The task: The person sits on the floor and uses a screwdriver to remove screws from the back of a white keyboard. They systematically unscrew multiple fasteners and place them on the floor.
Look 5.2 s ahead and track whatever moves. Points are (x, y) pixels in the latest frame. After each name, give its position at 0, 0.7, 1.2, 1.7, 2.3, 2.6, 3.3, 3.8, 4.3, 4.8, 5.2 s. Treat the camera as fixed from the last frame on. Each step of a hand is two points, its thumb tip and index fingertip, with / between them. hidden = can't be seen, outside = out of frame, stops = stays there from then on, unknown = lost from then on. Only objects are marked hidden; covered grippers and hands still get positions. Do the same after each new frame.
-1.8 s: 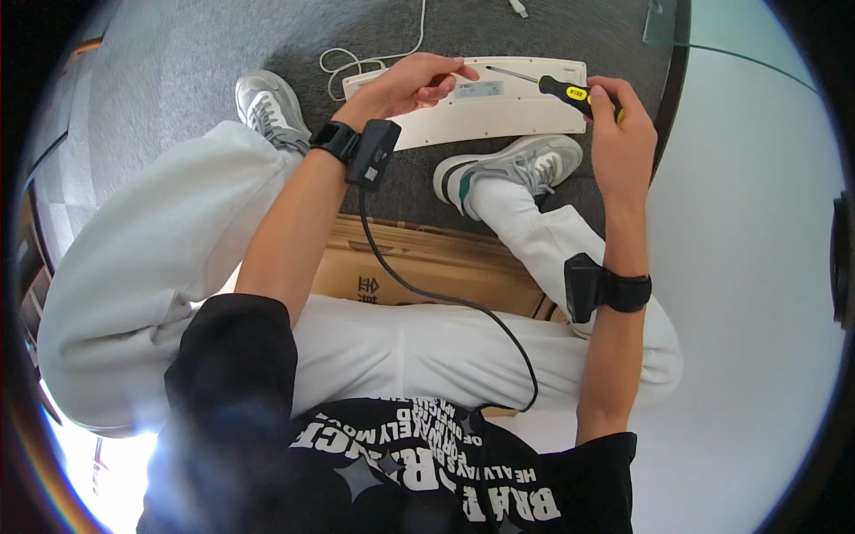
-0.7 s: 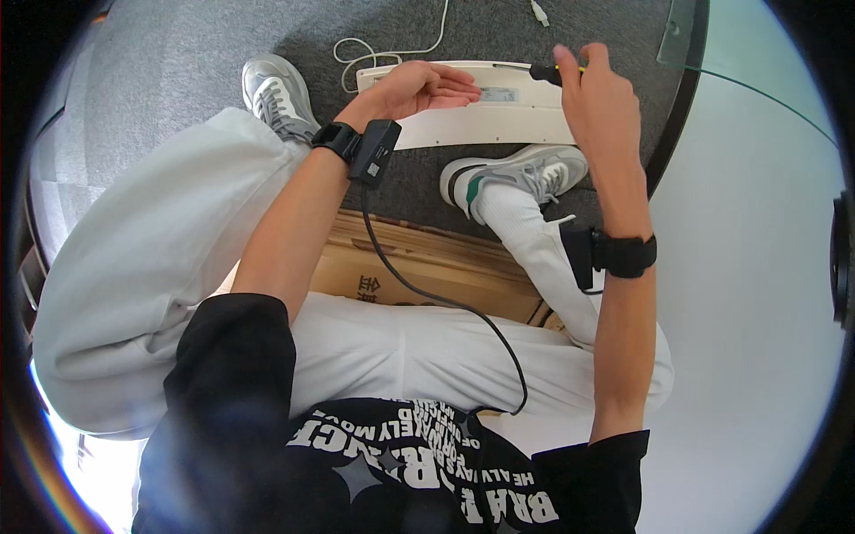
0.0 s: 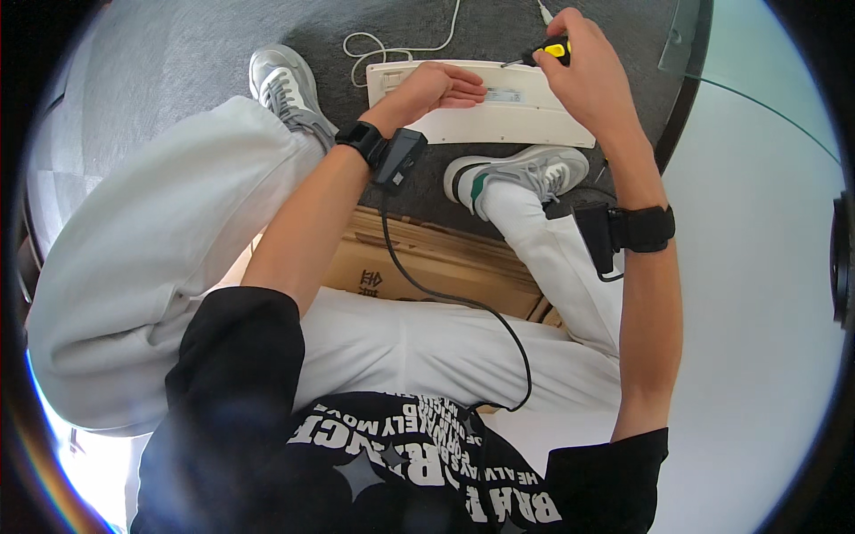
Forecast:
black and yellow screwdriver: (545, 53) (526, 65) (540, 64) (553, 74) (544, 57) (540, 58) (545, 72) (538, 62) (542, 63) (548, 67) (547, 72)
right hand: (537, 37)/(556, 30) (514, 72)/(529, 48) (542, 56)/(559, 46) (571, 67)/(592, 55) (551, 49)/(568, 32) (547, 42)/(573, 33) (560, 53)/(582, 52) (546, 46)/(565, 35) (547, 66)/(562, 34) (556, 59)/(559, 47) (571, 67)/(582, 67)

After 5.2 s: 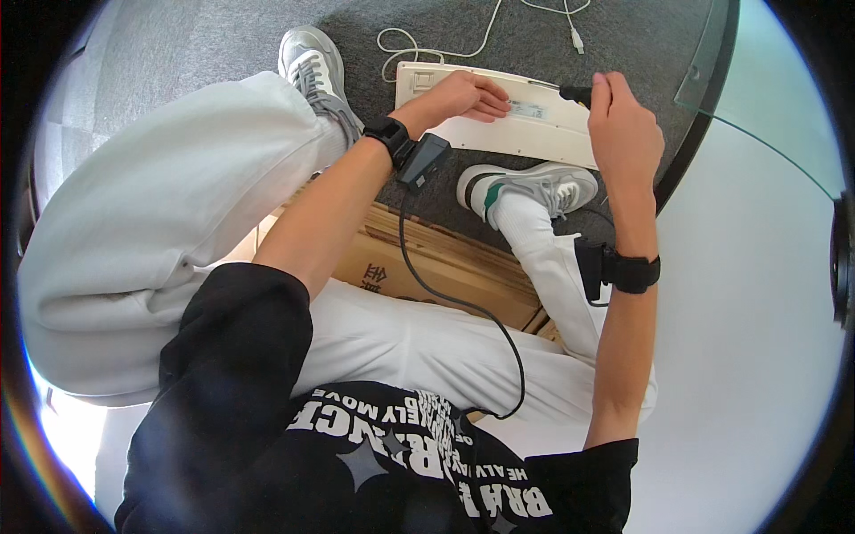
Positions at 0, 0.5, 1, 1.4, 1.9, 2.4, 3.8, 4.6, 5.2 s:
black and yellow screwdriver: (573, 93) (580, 101) (576, 98) (580, 99) (584, 108) (591, 111) (614, 158) (628, 126) (627, 121)
left hand: (480, 99)/(505, 98) (480, 99)/(505, 98) (479, 101)/(505, 99) (478, 102)/(506, 98) (478, 102)/(505, 99) (482, 99)/(504, 99) (517, 113)/(529, 116) (508, 124)/(524, 130) (501, 117)/(528, 116)
right hand: (597, 91)/(606, 93) (602, 98)/(620, 114) (597, 105)/(610, 96) (586, 96)/(594, 76) (604, 105)/(608, 108) (620, 115)/(619, 114) (642, 172)/(643, 160) (650, 128)/(652, 124) (649, 121)/(650, 117)

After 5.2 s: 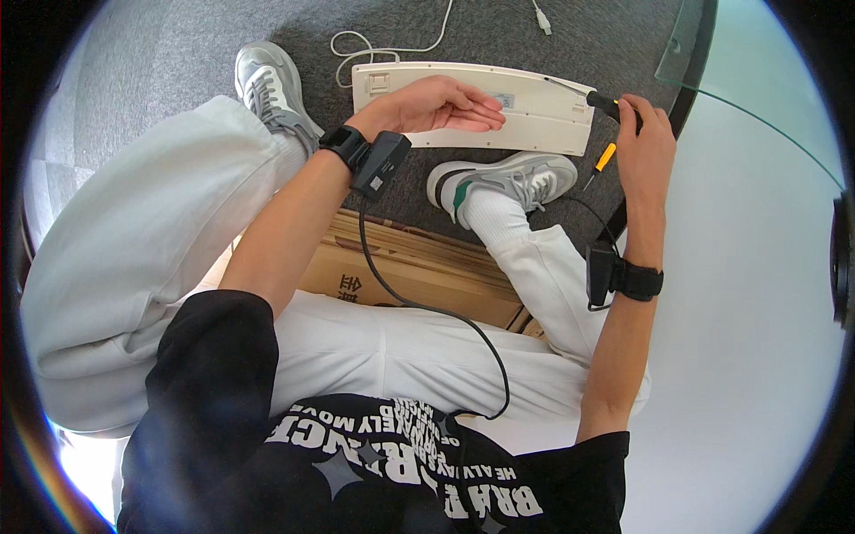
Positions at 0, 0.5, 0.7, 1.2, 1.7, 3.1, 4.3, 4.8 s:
black and yellow screwdriver: (601, 103) (604, 105) (601, 98) (584, 80) (587, 70) (590, 80) (603, 87) (603, 89)
left hand: (466, 111)/(495, 106) (473, 99)/(502, 99) (481, 102)/(506, 100) (467, 102)/(490, 92) (466, 103)/(489, 94) (458, 104)/(483, 96) stops
right hand: (625, 102)/(627, 97) (628, 106)/(630, 102) (622, 88)/(628, 92) (600, 59)/(614, 67) (586, 64)/(597, 44) (611, 57)/(623, 67) (619, 61)/(624, 70) (603, 86)/(607, 73)

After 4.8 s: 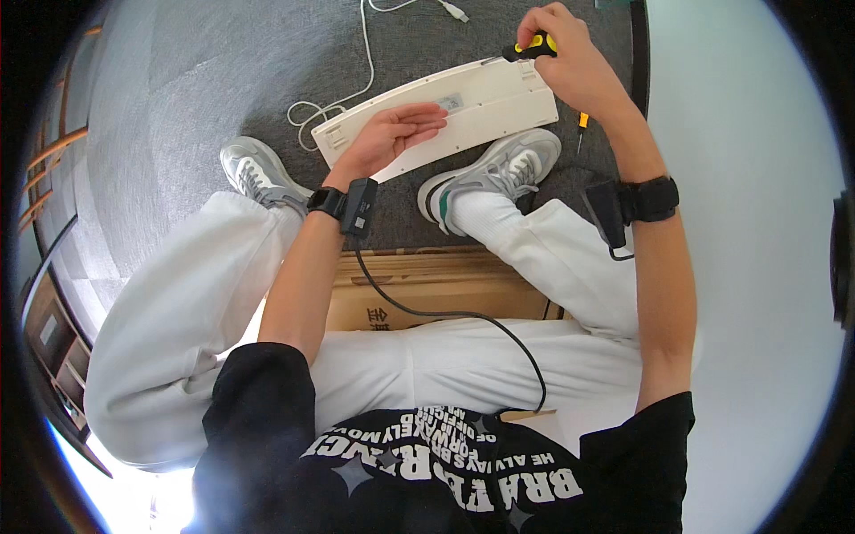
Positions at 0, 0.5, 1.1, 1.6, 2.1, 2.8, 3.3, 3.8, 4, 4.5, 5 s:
black and yellow screwdriver: (524, 49) (530, 46) (515, 41) (517, 53) (524, 53) (529, 54) (539, 59) (522, 112) (529, 119) (549, 125) (561, 123)
right hand: (520, 47)/(521, 32) (543, 32)/(545, 16) (520, 31)/(532, 18) (530, 27)/(547, 24) (539, 35)/(565, 37) (549, 53)/(539, 34) (568, 69)/(548, 43) (564, 134)/(548, 104) (565, 141)/(552, 113) (585, 143)/(575, 117) (598, 141)/(592, 111)

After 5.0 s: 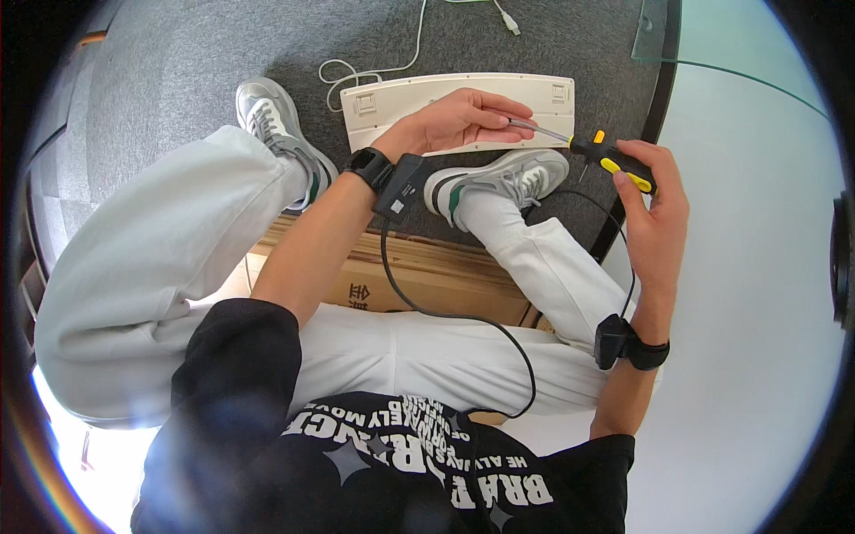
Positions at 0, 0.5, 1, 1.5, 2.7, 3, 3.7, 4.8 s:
black and yellow screwdriver: (596, 152) (617, 159) (636, 140) (626, 107) (610, 81) (609, 72) (607, 81) (618, 88)
left hand: (510, 118)/(529, 113) (515, 110)/(538, 115) (499, 119)/(519, 120) (465, 123)/(500, 122) (444, 121)/(476, 104) (449, 123)/(476, 102) stops
right hand: (623, 176)/(626, 150) (648, 175)/(650, 154) (656, 150)/(661, 139) (638, 109)/(645, 103) (625, 62)/(637, 72) (615, 62)/(620, 53) (618, 74)/(624, 64) (633, 78)/(648, 82)

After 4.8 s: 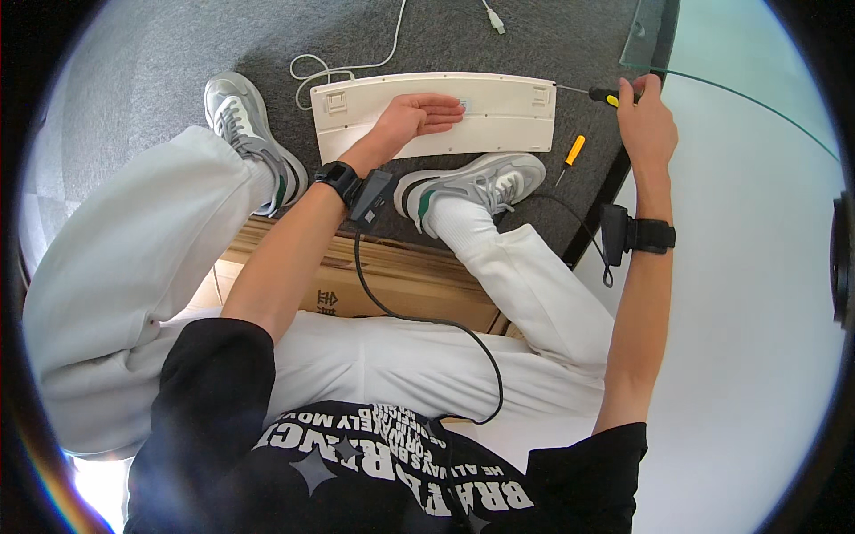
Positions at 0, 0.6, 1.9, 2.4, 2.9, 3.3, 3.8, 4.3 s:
right hand: (620, 86)/(634, 90) (618, 80)/(627, 79) (621, 90)/(639, 88) (622, 90)/(637, 96) (623, 89)/(633, 84) (621, 91)/(628, 76) (625, 100)/(639, 108) (614, 94)/(632, 103)

